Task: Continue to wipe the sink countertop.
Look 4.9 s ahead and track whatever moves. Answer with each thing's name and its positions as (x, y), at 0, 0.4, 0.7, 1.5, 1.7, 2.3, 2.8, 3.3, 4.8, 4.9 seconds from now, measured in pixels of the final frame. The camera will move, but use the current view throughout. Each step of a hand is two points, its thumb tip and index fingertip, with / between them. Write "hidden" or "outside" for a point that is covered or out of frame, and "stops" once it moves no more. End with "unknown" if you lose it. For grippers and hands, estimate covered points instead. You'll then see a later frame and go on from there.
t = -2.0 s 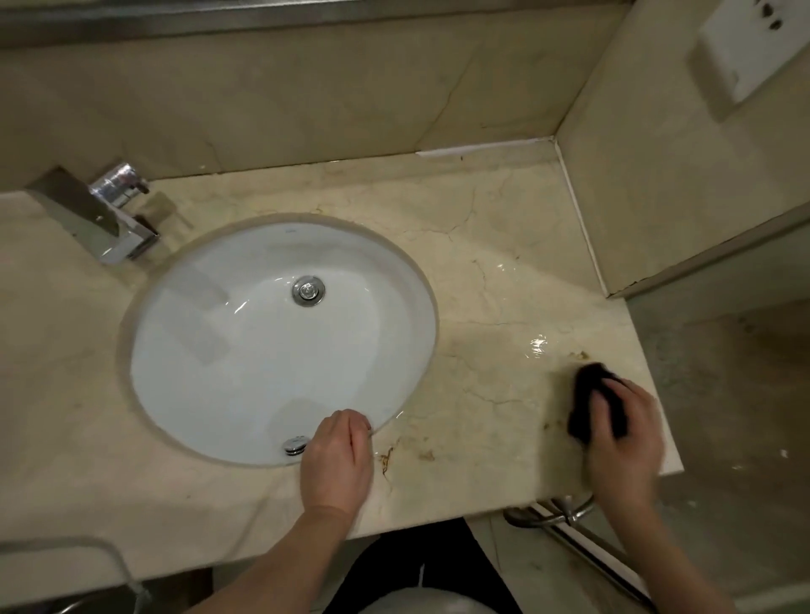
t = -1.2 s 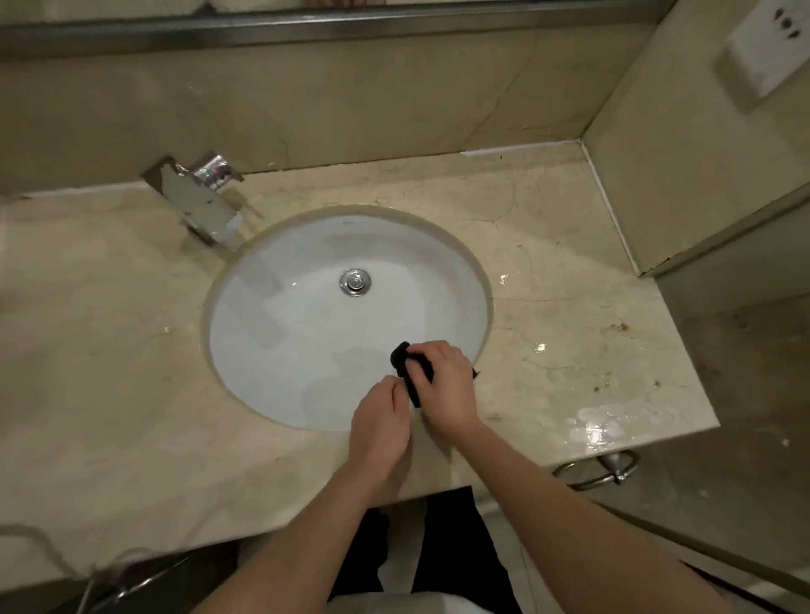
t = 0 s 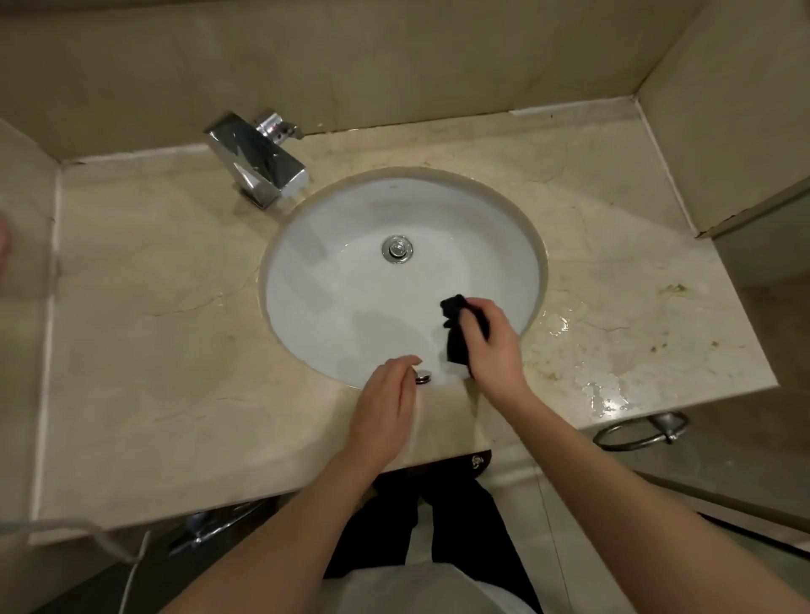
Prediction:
dark navy towel: (463, 329) (329, 433) (376, 404) (273, 431) (349, 364) (118, 455) (98, 420) (340, 328) (153, 359) (121, 365)
left hand: (407, 373)/(419, 360) (276, 413)/(290, 396) (281, 426)/(296, 406) (220, 480)/(229, 449) (242, 480)/(239, 447) (109, 434)/(121, 416) (125, 426)/(104, 397) (344, 346)/(352, 327) (106, 405)/(88, 391) (101, 409)/(73, 401)
right hand: (463, 313)/(459, 305) (300, 472)/(284, 441) (371, 425)/(365, 399) (271, 460)/(257, 437) (352, 359)/(345, 348) (121, 449)/(113, 411) (256, 431)/(239, 411) (355, 397)/(333, 392) (142, 407)/(121, 388) (102, 410)/(85, 394)

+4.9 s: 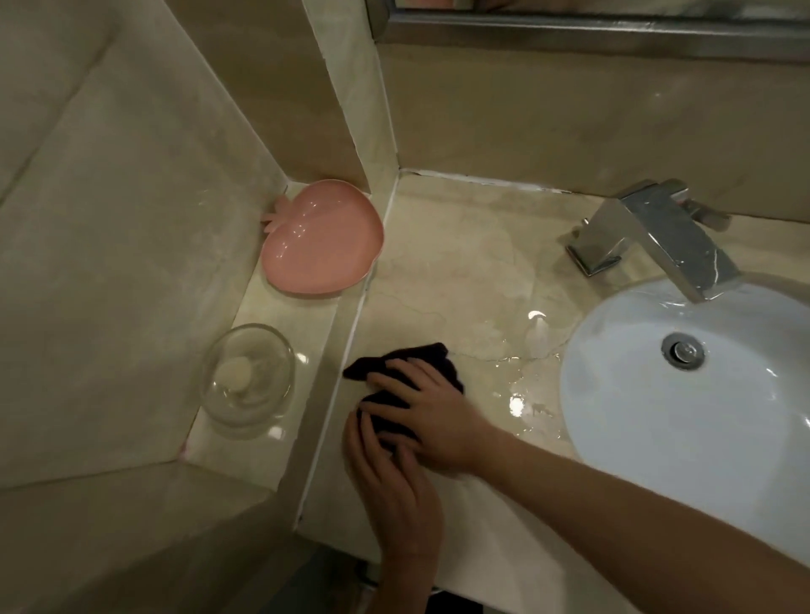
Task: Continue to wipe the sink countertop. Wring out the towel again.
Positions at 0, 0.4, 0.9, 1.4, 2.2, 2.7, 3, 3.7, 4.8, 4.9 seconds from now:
dark navy towel: (405, 389) (530, 312) (469, 319) (410, 247) (485, 250) (467, 219) (554, 293) outside outside outside
left hand: (397, 440)/(366, 412) (409, 441)/(394, 406) (416, 383)/(412, 353) (408, 369)/(391, 342) (407, 367)/(398, 341) (408, 368)/(397, 345) (407, 369)/(397, 342) outside outside outside
right hand: (382, 430)/(367, 404) (511, 318)/(518, 297) (460, 317)/(466, 289) (406, 264)/(411, 236) (477, 236)/(481, 206) (467, 227)/(471, 197) (556, 307)/(563, 278) outside outside outside

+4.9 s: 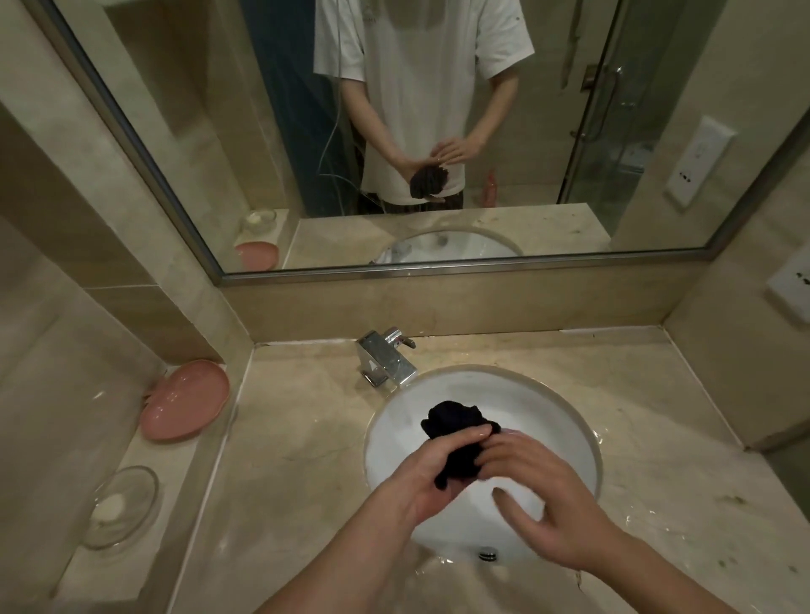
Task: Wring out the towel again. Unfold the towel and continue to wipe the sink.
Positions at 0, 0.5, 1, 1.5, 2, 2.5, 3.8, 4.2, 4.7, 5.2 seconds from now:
dark navy towel: (458, 438) (466, 474) (480, 404) (484, 432) (482, 420) (481, 410) (489, 460) (444, 457) (332, 503) (303, 483)
left hand: (493, 434)/(496, 436) (504, 488)/(494, 478) (479, 431)/(472, 419) (523, 446)/(509, 437) (505, 430)/(508, 427) (494, 445)/(487, 436) (479, 462)/(474, 456) (450, 453)/(443, 448) (316, 504)/(309, 487) (295, 513)/(272, 465)
right hand: (497, 477)/(483, 470) (486, 453)/(473, 429) (493, 418)/(478, 390) (503, 395)/(500, 397) (466, 500)/(470, 436) (516, 446)/(491, 395) (509, 456)/(507, 461) (445, 481)/(446, 448) (362, 467)/(371, 484) (304, 442)/(314, 464)

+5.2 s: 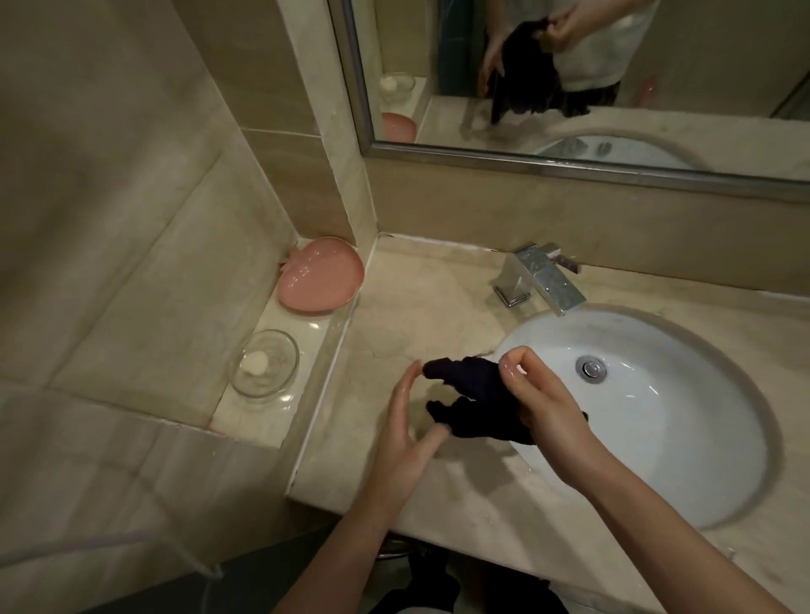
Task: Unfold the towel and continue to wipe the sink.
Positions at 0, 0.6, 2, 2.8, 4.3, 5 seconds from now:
dark navy towel: (487, 400) (480, 415) (450, 342) (437, 323) (398, 300) (421, 282)
left hand: (449, 422)/(424, 366) (448, 397)/(458, 374) (378, 412)/(377, 386) (374, 410)/(370, 387) (376, 409)/(382, 394) (372, 409)/(384, 406)
right hand: (494, 356)/(502, 383) (541, 357)/(546, 379) (425, 328)/(429, 305) (417, 315)/(422, 290) (360, 296)/(372, 271) (395, 269)/(407, 253)

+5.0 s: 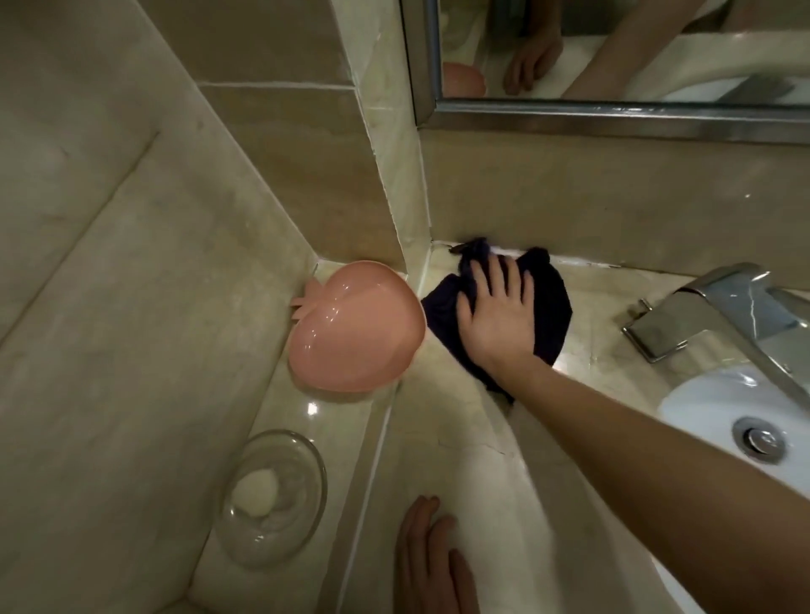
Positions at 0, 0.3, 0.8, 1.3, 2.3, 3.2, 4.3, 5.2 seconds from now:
dark navy towel: (500, 317) (476, 425) (544, 459) (520, 403) (568, 519) (456, 418) (584, 352) (462, 489)
left hand: (444, 542)/(459, 527) (443, 544)/(457, 521) (447, 549)/(460, 518) (447, 550)/(453, 513) (450, 545)/(452, 512) (457, 552)/(456, 521) (445, 546)/(452, 515) outside
right hand: (461, 299)/(476, 271) (446, 442)/(425, 394) (507, 451)/(519, 398) (496, 389)/(494, 346) (527, 522)/(533, 456) (392, 439)/(402, 382) (535, 347)/(544, 311) (400, 496)/(430, 434)

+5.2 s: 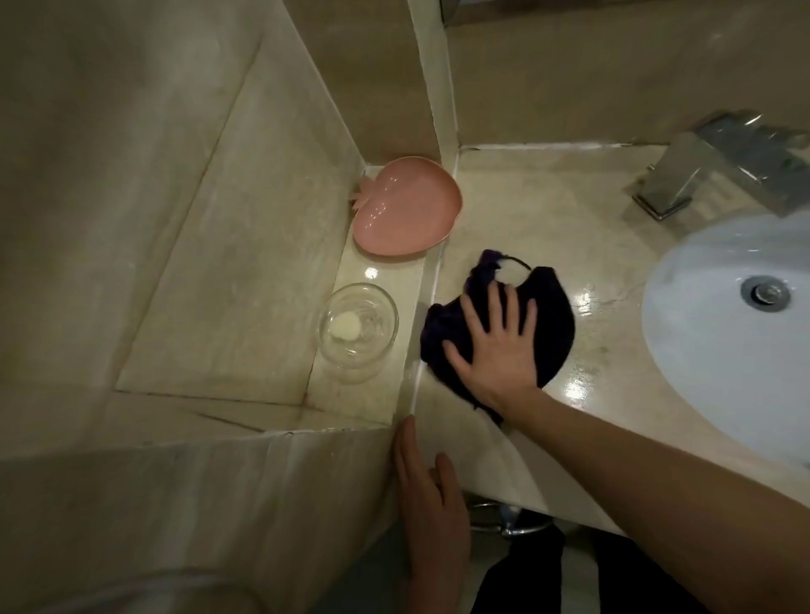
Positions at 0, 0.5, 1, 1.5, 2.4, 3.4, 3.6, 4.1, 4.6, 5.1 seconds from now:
dark navy towel: (499, 335) (501, 371) (462, 406) (676, 448) outside outside outside outside outside outside
left hand: (436, 453)/(412, 417) (432, 459)/(426, 421) (432, 477)/(421, 439) (509, 484)/(530, 463) (701, 559)/(712, 508) outside outside outside outside outside
right hand: (450, 343)/(470, 299) (483, 373)/(483, 333) (424, 437)/(430, 391) (636, 447)/(660, 408) outside outside outside outside outside outside

